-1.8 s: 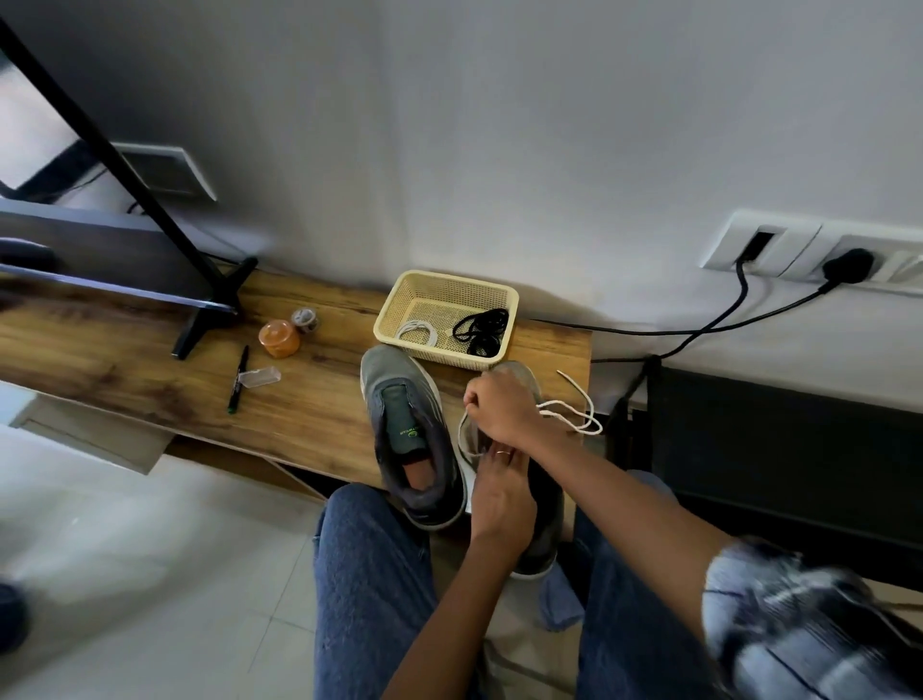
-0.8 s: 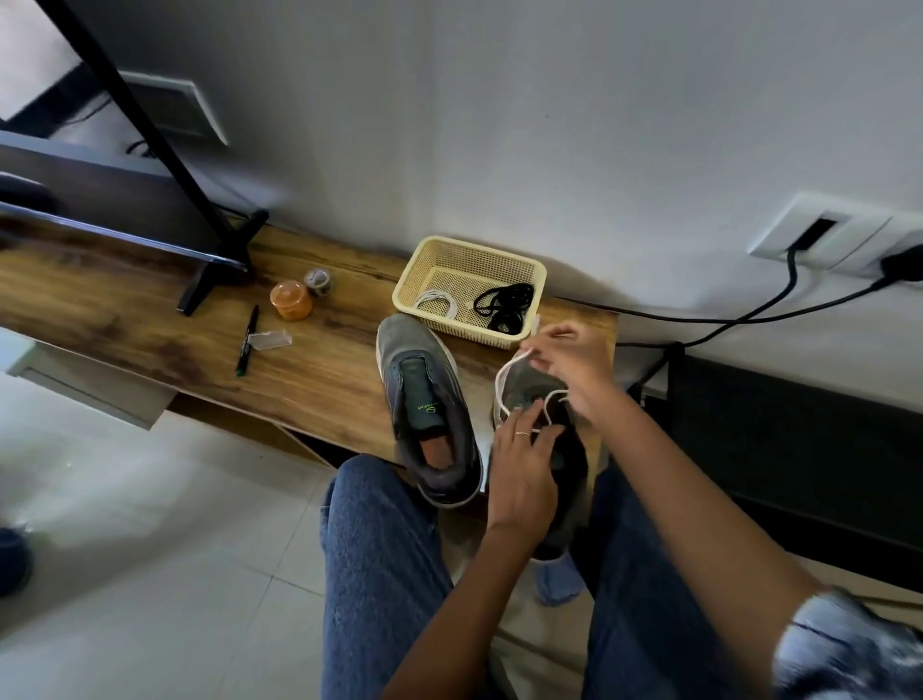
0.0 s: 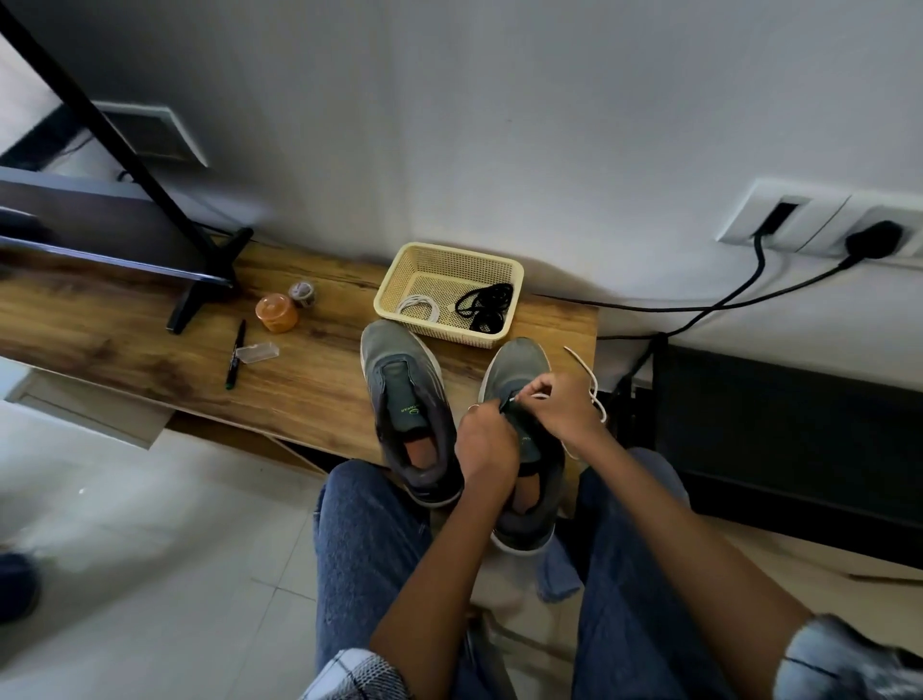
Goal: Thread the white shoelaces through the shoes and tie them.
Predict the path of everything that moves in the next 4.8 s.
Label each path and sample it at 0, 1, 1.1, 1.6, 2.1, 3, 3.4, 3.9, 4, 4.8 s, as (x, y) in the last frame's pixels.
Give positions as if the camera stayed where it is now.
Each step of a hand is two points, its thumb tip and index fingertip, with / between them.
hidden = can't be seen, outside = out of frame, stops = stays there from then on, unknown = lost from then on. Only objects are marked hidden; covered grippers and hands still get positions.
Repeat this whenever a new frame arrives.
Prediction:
white shoelace: (577, 397) (583, 395) (582, 396) (582, 394) (582, 395) (581, 391) (582, 392) (578, 392) (578, 390) (544, 394)
left hand: (495, 417)/(501, 409) (484, 409)/(494, 393) (484, 410)/(496, 393) (491, 407)/(500, 389) (495, 411)/(501, 394) (497, 397)/(505, 406) (500, 391)/(503, 394) (473, 387)/(481, 383) (471, 380)/(481, 379) (438, 364)/(447, 355)
right hand: (519, 396)/(520, 402) (522, 404)/(517, 412) (521, 404)/(517, 410) (518, 399)/(514, 407) (519, 399)/(510, 402) (520, 399)/(529, 381) (524, 402)/(523, 391) (526, 402)/(523, 393) (527, 402)/(524, 390) (538, 414)/(552, 405)

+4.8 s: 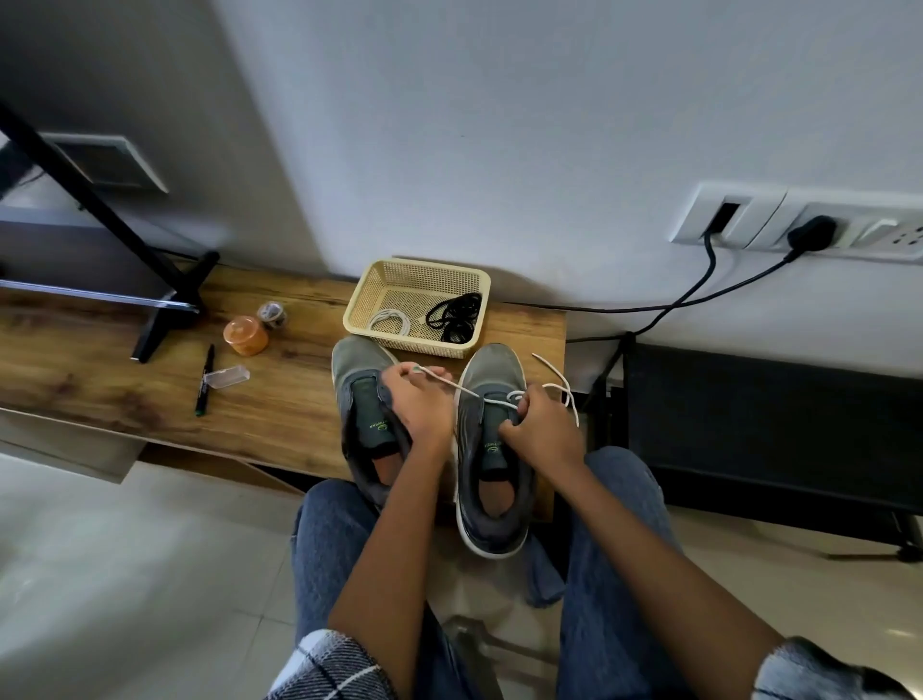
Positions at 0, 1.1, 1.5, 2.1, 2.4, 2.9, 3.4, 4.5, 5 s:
white shoelace: (513, 400) (517, 394) (508, 397) (520, 397) (518, 392) (522, 389) (510, 398) (557, 297) (547, 286)
gray sneaker: (492, 450) (496, 450) (495, 450) (509, 446) (509, 445) (507, 450) (502, 471) stops
left hand: (408, 377)/(416, 368) (471, 396)/(466, 382) (427, 372)/(420, 378) (497, 408)/(475, 392) (524, 418)/(483, 390) (504, 423)/(477, 395) (426, 323)/(448, 302) (506, 67)/(565, 51) (538, 20)/outside
right hand: (509, 420)/(522, 411) (508, 415)/(522, 424) (526, 415)/(529, 425) (557, 408)/(545, 399) (539, 395)/(539, 405) (571, 321)/(559, 324) (583, 296)/(564, 289) (609, 68)/(622, 52) (566, 24)/outside

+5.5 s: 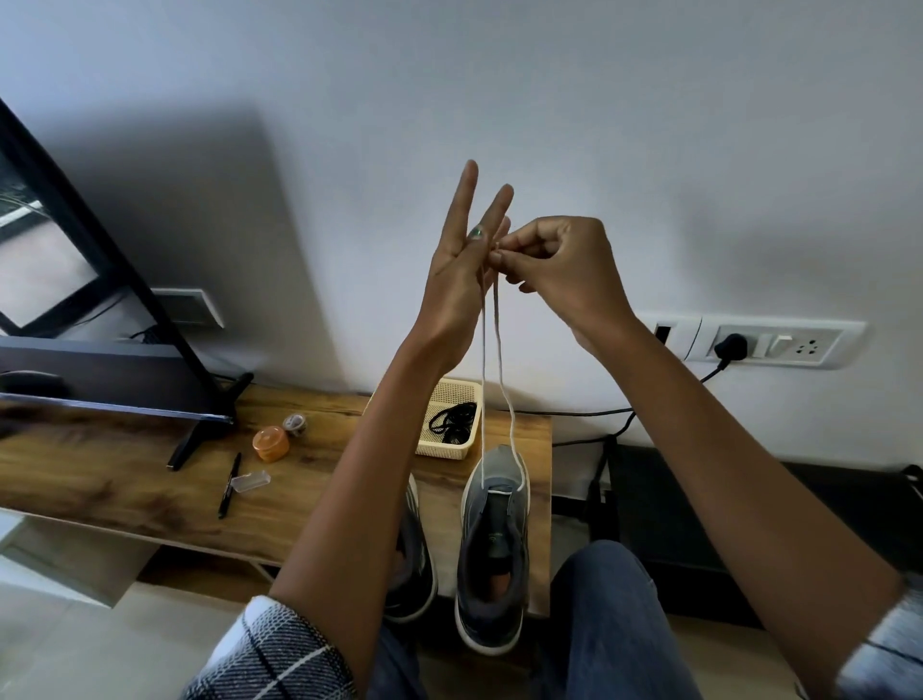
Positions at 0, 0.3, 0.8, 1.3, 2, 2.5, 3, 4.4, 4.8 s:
white shoelace: (500, 382) (500, 380) (496, 388) (506, 368) (513, 354) (532, 344) (530, 354) (530, 368) (530, 369)
left hand: (484, 234)/(471, 175) (485, 230)/(493, 167) (490, 228)/(509, 182) (524, 513)/(483, 481) (520, 513)/(484, 473) (518, 515)/(509, 480) (515, 498)/(501, 478) (527, 225)/(542, 224) (530, 225)/(543, 224)
right hand: (489, 253)/(493, 251) (489, 244)/(490, 242) (491, 254)/(492, 257) (493, 243)/(494, 242) (500, 216)/(502, 217) (532, 203)/(534, 200) (524, 216)/(530, 211) (549, 207)/(535, 187) (534, 261)/(536, 247)

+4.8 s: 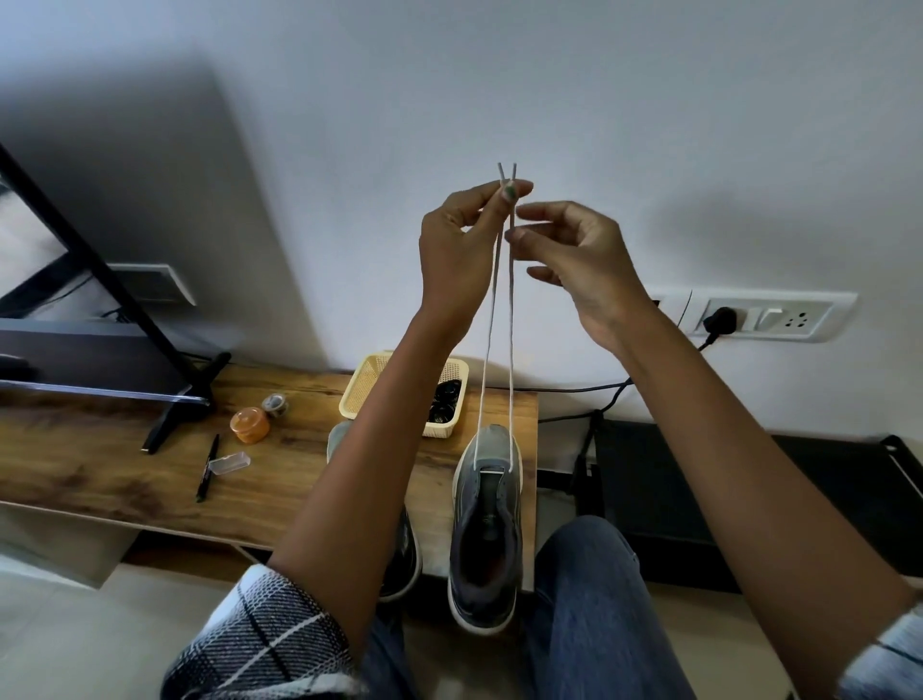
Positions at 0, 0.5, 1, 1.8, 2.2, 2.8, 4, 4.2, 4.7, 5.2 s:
white shoelace: (511, 346) (508, 437) (474, 484) (466, 470) stops
left hand: (509, 189)/(524, 188) (452, 275)/(469, 276) (408, 429)/(401, 434) (444, 481)/(447, 472) (484, 492)/(473, 478) (459, 488)/(462, 481) (458, 488)/(462, 482) (461, 490)/(465, 482) (461, 491)/(464, 480) (476, 504)/(474, 484)
right hand: (514, 230)/(516, 214) (515, 311)/(507, 311) (516, 456)/(507, 453) (506, 469)/(504, 471) (494, 476)/(494, 478) (488, 489)/(484, 492) (477, 481)/(475, 491) (480, 477)/(477, 490) (473, 479)/(471, 488) (480, 475)/(475, 490)

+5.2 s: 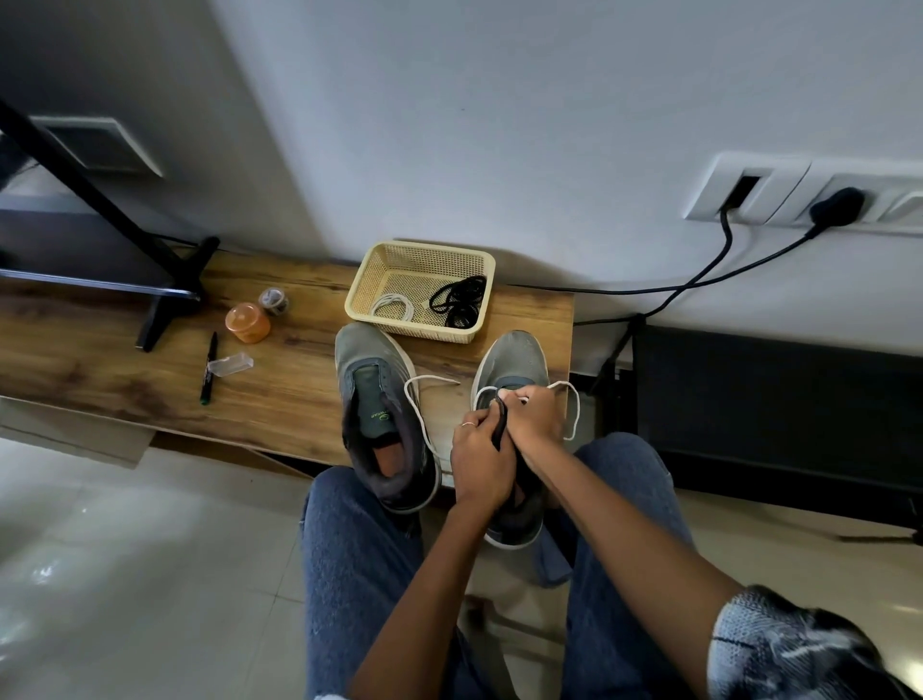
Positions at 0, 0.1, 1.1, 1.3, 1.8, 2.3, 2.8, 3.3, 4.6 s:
left hand: (502, 421)/(499, 398) (504, 424)/(498, 397) (495, 391)/(492, 390) (495, 393)/(490, 392) (483, 396)/(483, 401) (459, 391)/(464, 395) (492, 408)/(484, 401) (445, 406)/(454, 412) (495, 398)/(482, 380)
right hand: (507, 389)/(500, 406) (506, 388)/(498, 409) (509, 397)/(509, 400) (511, 399)/(509, 396) (503, 397)/(519, 402) (509, 403)/(518, 409) (507, 408)/(523, 408) (516, 410)/(522, 413) (521, 417)/(525, 401)

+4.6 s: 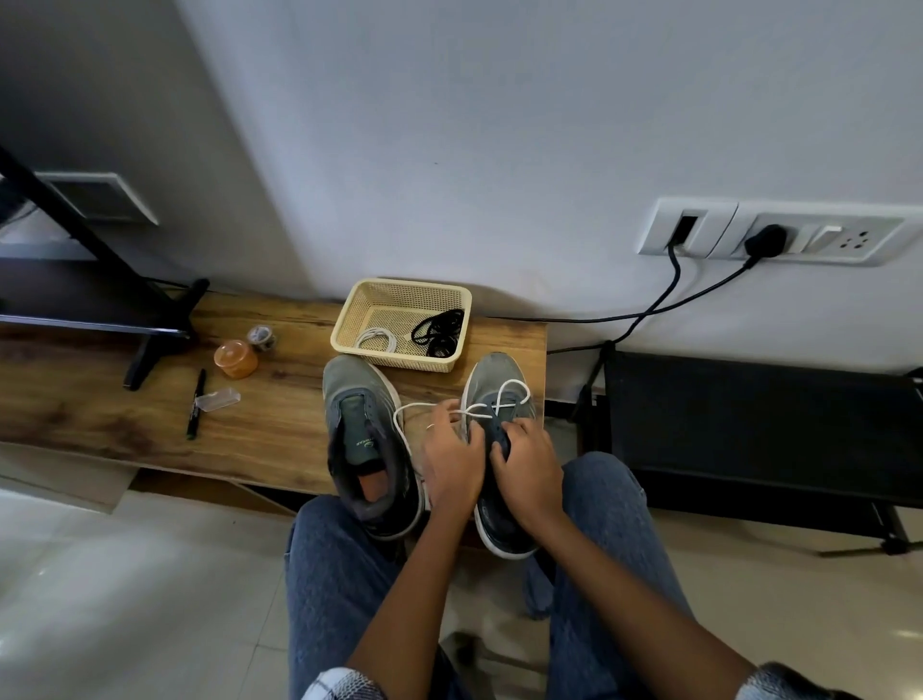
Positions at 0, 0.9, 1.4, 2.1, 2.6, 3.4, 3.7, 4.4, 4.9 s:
white shoelace: (476, 410) (484, 414) (484, 415) (484, 414) (479, 421) (478, 399) (475, 406) (440, 430) (494, 415)
left hand: (474, 421)/(461, 405) (479, 435)/(471, 433) (475, 431)/(470, 424) (464, 407)/(461, 404) (448, 382)/(449, 409) (458, 365)/(457, 341) (420, 377)/(414, 356) (525, 420)/(533, 409) (495, 416)/(499, 412)
right hand: (498, 438)/(503, 424) (501, 437)/(505, 425) (500, 439)/(503, 428) (501, 441)/(504, 426) (502, 440)/(506, 423) (486, 417)/(473, 435) (539, 422)/(521, 436) (533, 420)/(535, 415) (507, 431)/(517, 427)

